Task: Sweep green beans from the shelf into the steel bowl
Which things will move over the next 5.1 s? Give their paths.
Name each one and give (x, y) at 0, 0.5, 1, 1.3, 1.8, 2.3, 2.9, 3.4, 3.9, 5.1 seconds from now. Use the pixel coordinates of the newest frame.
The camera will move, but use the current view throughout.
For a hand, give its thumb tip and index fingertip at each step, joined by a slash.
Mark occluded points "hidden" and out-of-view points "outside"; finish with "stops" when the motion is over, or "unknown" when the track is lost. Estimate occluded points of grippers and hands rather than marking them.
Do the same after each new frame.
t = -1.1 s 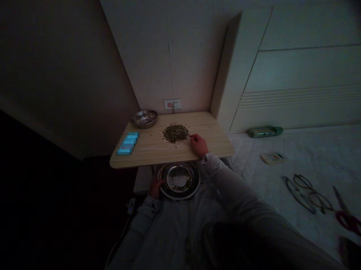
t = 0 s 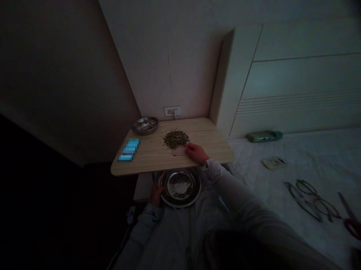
clear plastic scraper: (179, 151) (179, 151) (180, 150) (179, 151) (178, 152) (177, 155) (177, 158) (177, 160) stops
small bunch of green beans: (174, 155) (174, 155) (174, 155) (174, 155) (174, 157) (174, 160) (174, 164) (174, 166) hidden hidden
right hand: (186, 150)/(183, 148) (186, 150)/(183, 147) (186, 149)/(183, 146) (186, 150)/(183, 147) (186, 152)/(183, 149) (185, 153)/(182, 152) (185, 156)/(181, 154) (185, 158)/(181, 156) stops

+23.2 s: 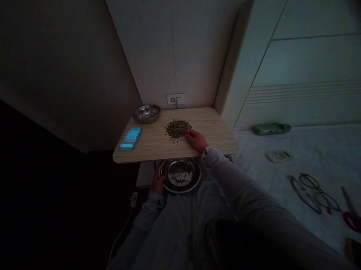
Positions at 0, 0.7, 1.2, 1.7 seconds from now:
clear plastic scraper: (182, 137) (175, 139) (174, 141) (172, 144)
small bunch of green beans: (174, 140) (174, 142) (172, 147) (172, 150)
right hand: (186, 136)/(184, 133) (182, 137)/(179, 135) (181, 140)/(178, 138) (180, 142)/(177, 141)

